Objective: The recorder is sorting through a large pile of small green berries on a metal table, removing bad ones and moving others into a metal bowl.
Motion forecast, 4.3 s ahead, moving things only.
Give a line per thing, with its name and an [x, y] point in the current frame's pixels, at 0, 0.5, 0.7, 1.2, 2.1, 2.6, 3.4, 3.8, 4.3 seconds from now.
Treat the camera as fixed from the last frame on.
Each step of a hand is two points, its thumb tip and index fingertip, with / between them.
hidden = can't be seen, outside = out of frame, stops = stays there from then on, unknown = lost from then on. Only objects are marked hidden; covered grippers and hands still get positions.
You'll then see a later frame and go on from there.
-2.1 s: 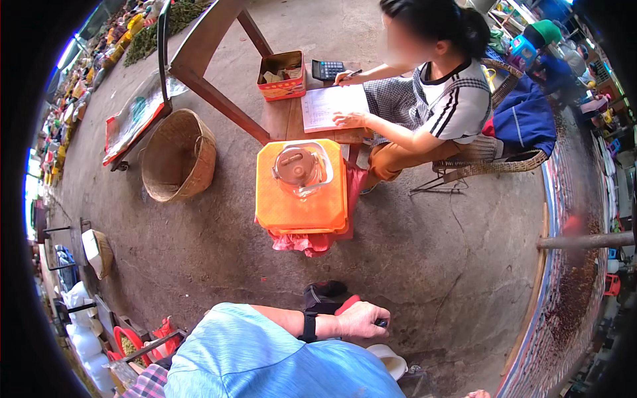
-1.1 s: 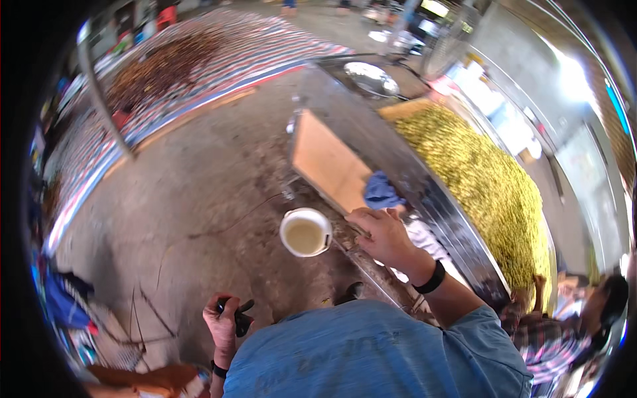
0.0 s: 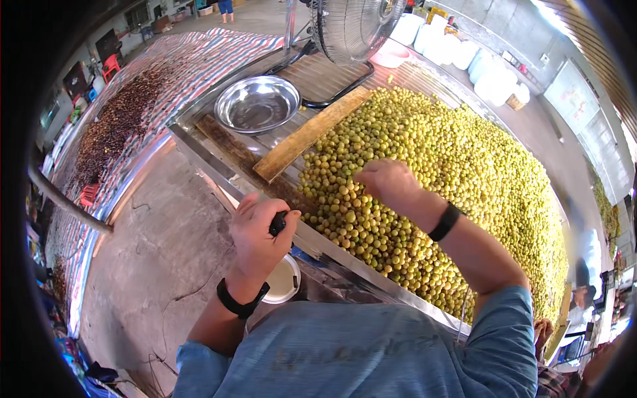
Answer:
small black handheld device: [279, 222] [285, 204] [286, 209] [285, 210] [282, 215] [280, 213] [282, 213] [281, 209] [282, 208]
left hand: [293, 211]/[285, 211] [301, 197]/[291, 196] [300, 202]/[292, 201] stops
right hand: [367, 187]/[359, 180] [377, 190]/[382, 204] [411, 162]/[418, 177] [378, 164]/[387, 144] [409, 130]/[401, 127] [425, 129]/[425, 132] [427, 173]/[428, 170] [410, 153]/[410, 150] [427, 160]/[425, 170]

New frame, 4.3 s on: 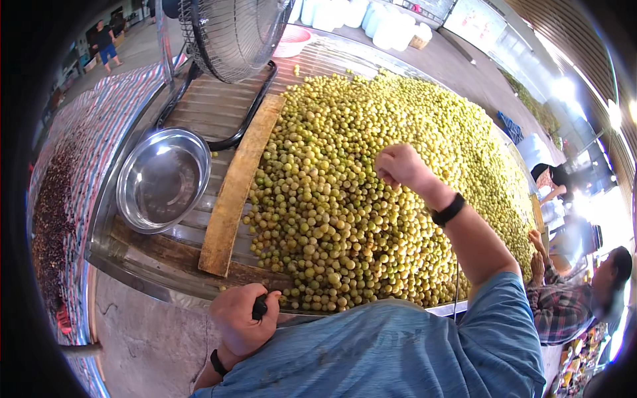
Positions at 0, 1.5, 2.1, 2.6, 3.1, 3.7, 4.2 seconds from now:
right hand: [380, 161]/[381, 174] [321, 187]/[322, 187] [340, 215]/[335, 208] [334, 177]/[348, 192] [322, 169]/[321, 171] [293, 179]/[302, 181] [353, 217]/[347, 202]

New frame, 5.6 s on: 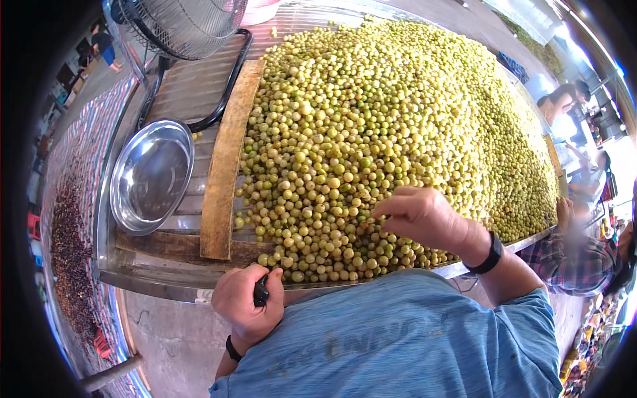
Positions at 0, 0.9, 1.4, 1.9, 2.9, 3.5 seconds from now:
right hand: [387, 225]/[379, 215] [359, 220]/[359, 213] [333, 233]/[326, 225] [321, 218]/[322, 222] [299, 233]/[297, 225] [366, 170]/[367, 176]

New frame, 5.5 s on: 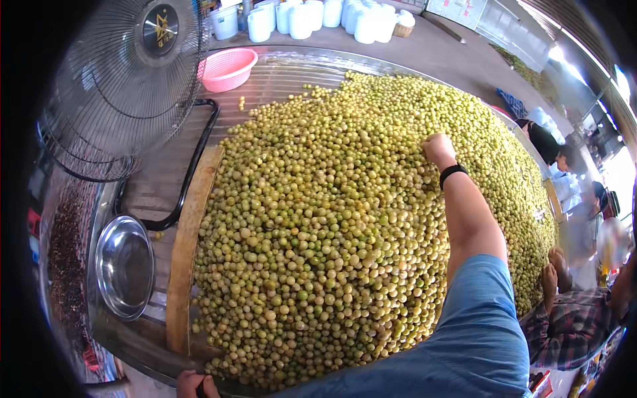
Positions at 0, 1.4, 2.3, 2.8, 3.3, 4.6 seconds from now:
small black handheld device: [201, 390] [213, 396] stops
left hand: [208, 379]/[202, 377] [215, 378]/[208, 381] [218, 380]/[211, 383] [219, 380]/[212, 383] [219, 381]/[212, 383] [221, 376]/[212, 378]
right hand: [419, 146]/[421, 147] [297, 159]/[299, 157] [319, 142]/[323, 147] [302, 131]/[304, 132] [302, 153]/[304, 158] [320, 179]/[318, 177]

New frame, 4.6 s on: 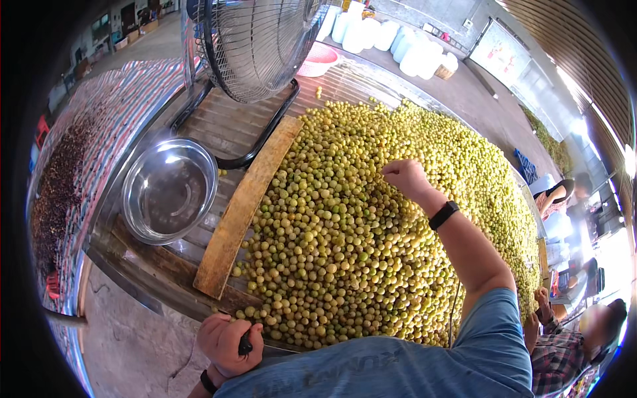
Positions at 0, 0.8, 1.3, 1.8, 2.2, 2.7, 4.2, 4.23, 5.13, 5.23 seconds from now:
small black handheld device: [245, 343] [247, 344] [251, 343] [252, 344] [254, 346] [256, 348] [258, 351] [258, 351] [240, 341] [238, 338]
right hand: [386, 174]/[383, 173] [375, 172]/[376, 174] [335, 179]/[334, 175] [334, 179]/[339, 187] [339, 193]/[335, 195] [326, 202]/[325, 202] [288, 191]/[288, 191] [286, 191]/[285, 190] [452, 283]/[446, 296] [470, 331]/[465, 341]

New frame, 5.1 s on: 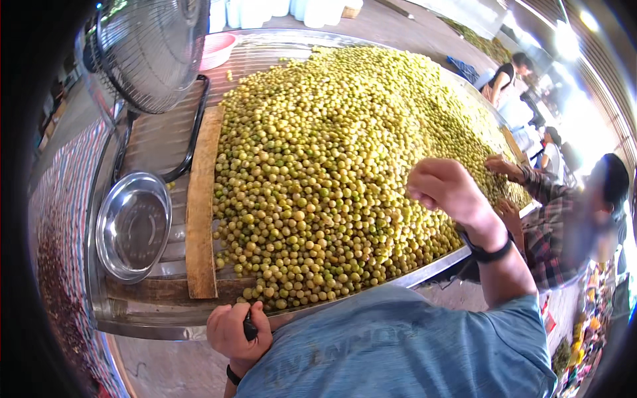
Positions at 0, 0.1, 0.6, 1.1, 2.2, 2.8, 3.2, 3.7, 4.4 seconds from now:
small black handheld device: [250, 327] [247, 326] [240, 318] [228, 314] [233, 316] [231, 311] [227, 315] [232, 318] [234, 318]
left hand: [256, 305]/[247, 306] [252, 305]/[244, 307] [241, 296]/[239, 302] [234, 295]/[229, 301] [235, 298]/[232, 305] [234, 291]/[231, 298] [229, 297]/[227, 303] [234, 300]/[231, 305] [235, 298]/[232, 304]
right hand: [415, 179]/[416, 194] [460, 220]/[459, 232] [453, 281]/[453, 283] [376, 189]/[354, 184] [387, 198]/[388, 198] [398, 152]/[402, 159] [318, 166]/[314, 151] [393, 234]/[376, 225] [349, 141]/[347, 140]

